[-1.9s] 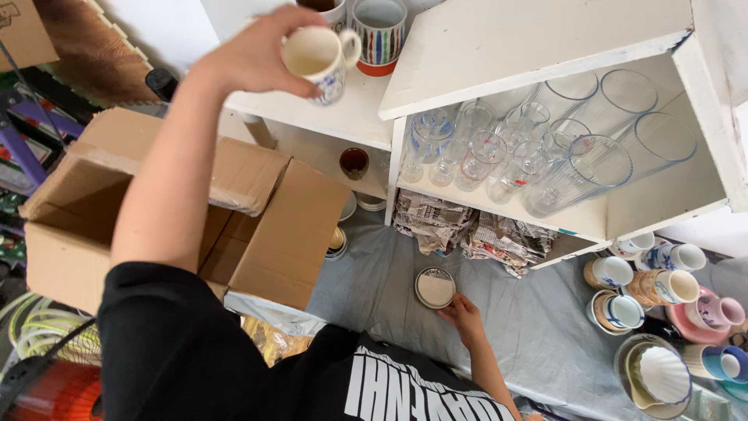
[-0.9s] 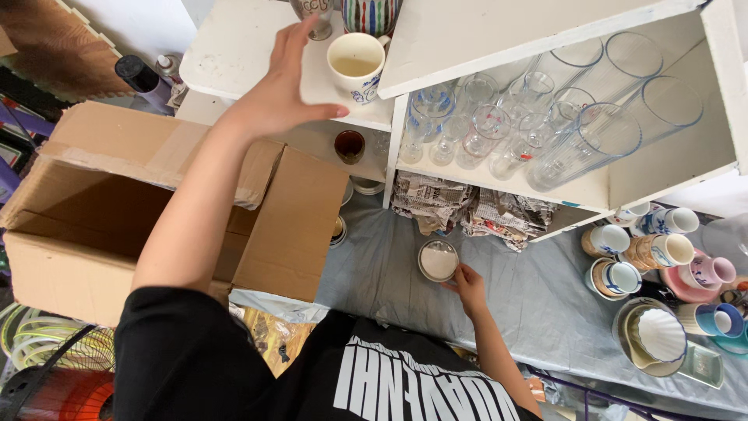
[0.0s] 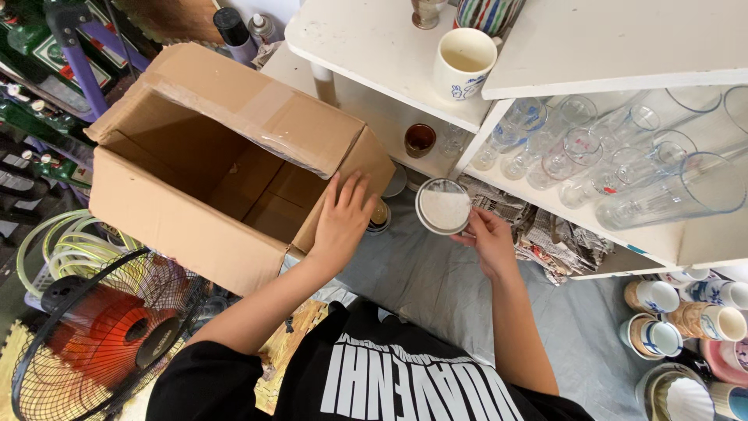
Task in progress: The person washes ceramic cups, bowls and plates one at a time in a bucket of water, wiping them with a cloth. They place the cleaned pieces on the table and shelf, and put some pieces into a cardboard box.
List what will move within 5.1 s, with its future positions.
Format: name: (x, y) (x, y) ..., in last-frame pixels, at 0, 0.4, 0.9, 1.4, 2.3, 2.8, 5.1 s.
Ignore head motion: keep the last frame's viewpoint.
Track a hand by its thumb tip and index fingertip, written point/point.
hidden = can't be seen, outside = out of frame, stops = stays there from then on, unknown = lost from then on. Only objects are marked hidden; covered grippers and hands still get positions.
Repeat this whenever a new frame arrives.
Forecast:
stack of small saucers: (443, 206) (390, 146) (366, 94) (363, 88) (363, 88) (363, 88) hidden
open cardboard box: (228, 170) (212, 175) (215, 175) (216, 172) (214, 173) (224, 174) (224, 174)
stack of blue cups: (379, 219) (379, 219) (379, 219) (379, 219) (391, 238) (401, 165) outside
beige ceramic spoon: (379, 210) (379, 210) (379, 210) (379, 210) (394, 221) (410, 127) outside
left hand: (360, 216)/(368, 190) (338, 230)/(340, 202) (340, 237)/(343, 207) (341, 238)/(342, 210) (341, 234)/(342, 212) (373, 232)/(359, 178) (391, 40)/outside
right hand: (472, 212)/(460, 207) (415, 160)/(408, 161) (390, 91)/(391, 93) (384, 120)/(387, 99) (378, 251)/(405, 221) (394, 195)/(428, 132) outside

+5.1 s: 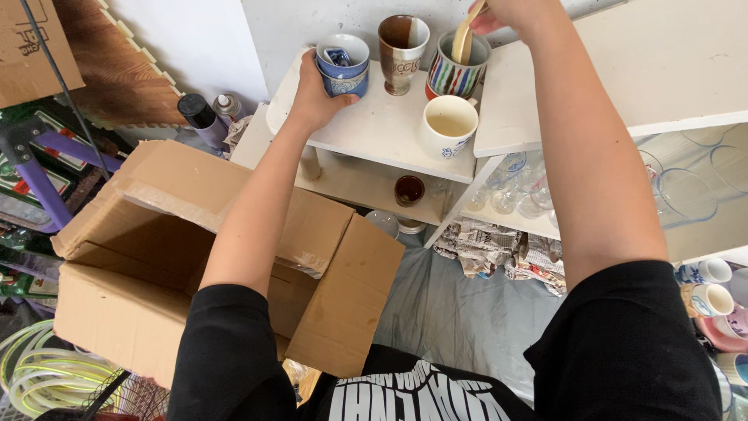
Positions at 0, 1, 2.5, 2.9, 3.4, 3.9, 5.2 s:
plain white bowl: (381, 223) (381, 223) (377, 231) (390, 242) (369, 201) (363, 180) (348, 165)
left hand: (358, 98)/(320, 46) (348, 130)/(309, 58) (391, 235)/(371, 224) (401, 260)/(374, 251) (389, 218)/(374, 209) (377, 201)/(354, 192) (379, 228)/(361, 220)
right hand: outside/(469, 2) (497, 25)/(505, 37) (378, 221)/(387, 199) (399, 241)/(397, 224) (390, 192)/(374, 182) (372, 169)/(348, 175) (405, 203)/(407, 199)

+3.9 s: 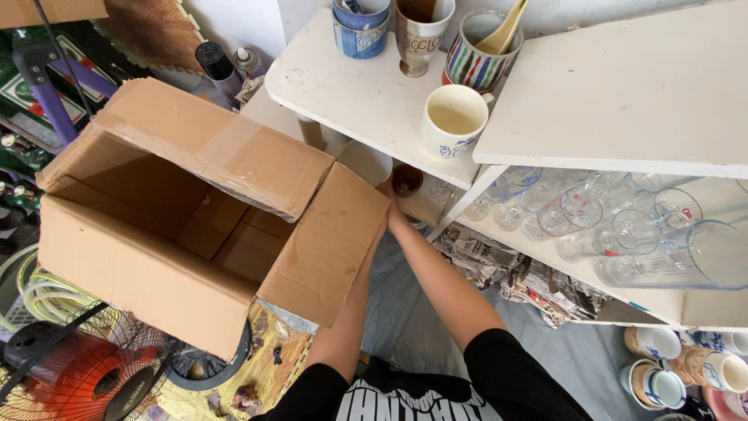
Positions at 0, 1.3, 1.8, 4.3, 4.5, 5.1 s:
plain white bowl: (366, 163) (348, 144) (348, 144) (348, 144) (348, 144) hidden
small brown cup: (407, 180) (407, 180) (407, 199) hidden hidden hidden
left hand: (382, 188)/(362, 174) (380, 216)/(364, 204) (385, 223)/(372, 211) (422, 235)/(421, 213) (438, 264)/(445, 246) (484, 387)/(492, 380)
right hand: (381, 153)/(359, 155) (411, 195)/(416, 191) (417, 196)/(415, 182) (416, 84)/(424, 51) (445, 258)/(446, 227) outside

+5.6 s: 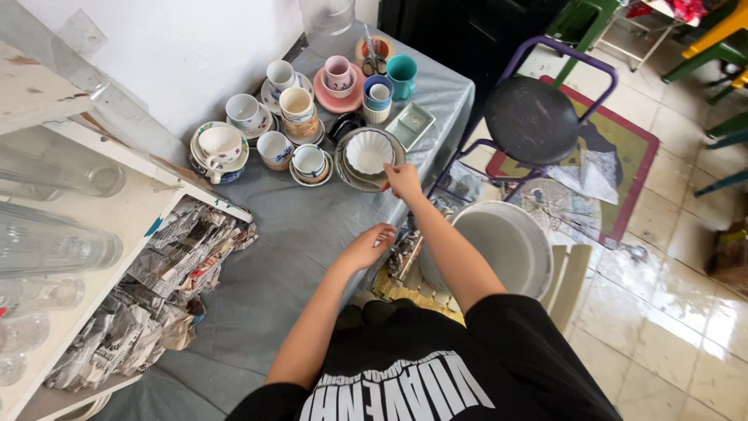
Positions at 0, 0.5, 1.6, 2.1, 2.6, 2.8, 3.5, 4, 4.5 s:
white fluted bowl: (369, 152) (385, 149) (471, 261) (489, 246) (475, 261) (478, 270) (486, 264) (488, 266) (519, 253)
dark maroon cloth: (501, 306) (501, 306) (501, 306) (501, 306) (496, 296) (492, 302) (487, 302) (485, 303) (491, 304)
left hand: (390, 240)/(393, 230) (377, 221)/(376, 205) (457, 260)/(445, 234) (466, 243)/(472, 226) (463, 254)/(465, 241) (472, 271)/(476, 258) (473, 263)/(478, 244) (470, 257)/(481, 241) (488, 243)/(514, 238)
right hand: (381, 160)/(382, 176) (400, 158)/(400, 174) (475, 256)/(471, 244) (486, 255)/(488, 236) (481, 275)/(485, 263) (471, 272)/(476, 260) (472, 273)/(470, 265) (473, 281)/(473, 271) (518, 253)/(531, 232)

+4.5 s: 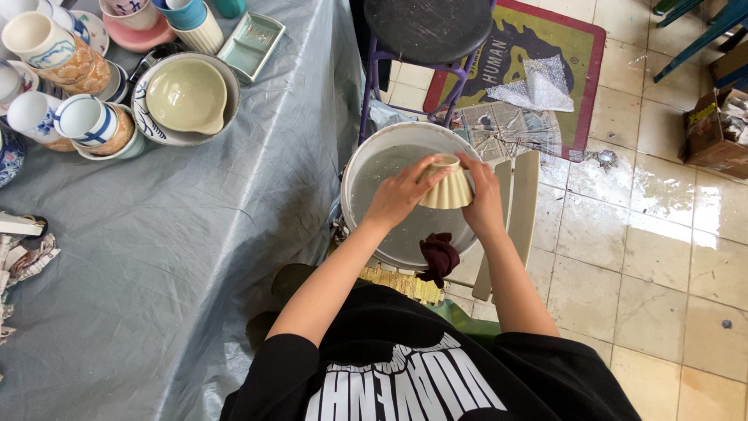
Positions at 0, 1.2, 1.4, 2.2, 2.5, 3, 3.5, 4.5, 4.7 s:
white fluted bowl: (445, 182) (168, 277) (50, 416) outside outside outside outside hidden hidden
pale green spouted bowl: (187, 96) (187, 96) (187, 96) (187, 96) (187, 96) (187, 96) (188, 101) (413, 184) (412, 194)
left hand: (420, 185)/(445, 168) (197, 278)/(215, 272) (98, 404)/(123, 388) outside (35, 419)/(43, 406) (266, 253)/(268, 240) (292, 227)/(297, 219) (403, 185)/(391, 162) (402, 203)/(393, 180)
right hand: (457, 188)/(465, 156) (329, 185)/(310, 178) (314, 192)/(299, 191) (343, 174)/(331, 173) (321, 151)/(313, 139) (247, 80)/(270, 57) (237, 70)/(252, 60) (433, 163)/(429, 153) (428, 177)/(415, 170)

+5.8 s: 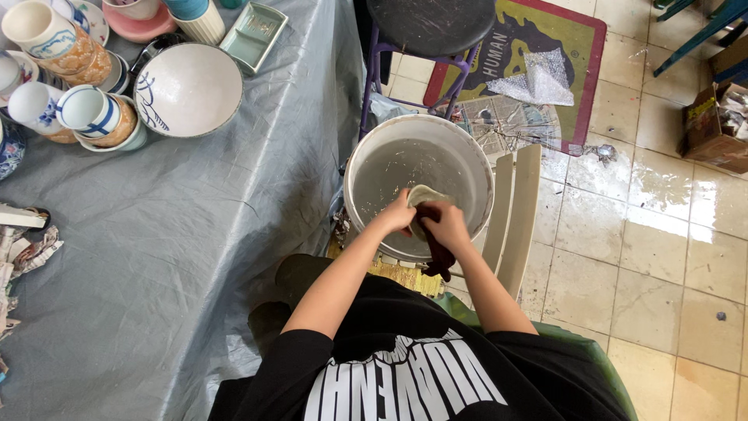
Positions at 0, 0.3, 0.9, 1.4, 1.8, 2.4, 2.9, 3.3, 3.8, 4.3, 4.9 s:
pale green spouted bowl: (425, 205) (427, 203) (433, 203) (426, 189) (428, 171) (432, 199) (362, 173) (140, 324) outside outside outside
left hand: (416, 207)/(414, 189) (413, 205)/(411, 186) (416, 205)/(417, 181) (404, 194)/(403, 168) (395, 181)/(420, 157) (408, 205)/(423, 167) (340, 195)/(331, 175) (165, 344)/(151, 339) outside outside outside
right hand: (423, 218)/(424, 201) (427, 227)/(421, 216) (427, 208)/(425, 197) (435, 222)/(430, 215) (443, 188)/(473, 162) (457, 201)/(450, 179) (415, 166)/(419, 127) (289, 195)/(272, 177) (262, 198)/(249, 193) (271, 91)/(270, 90) (260, 78)/(266, 81)

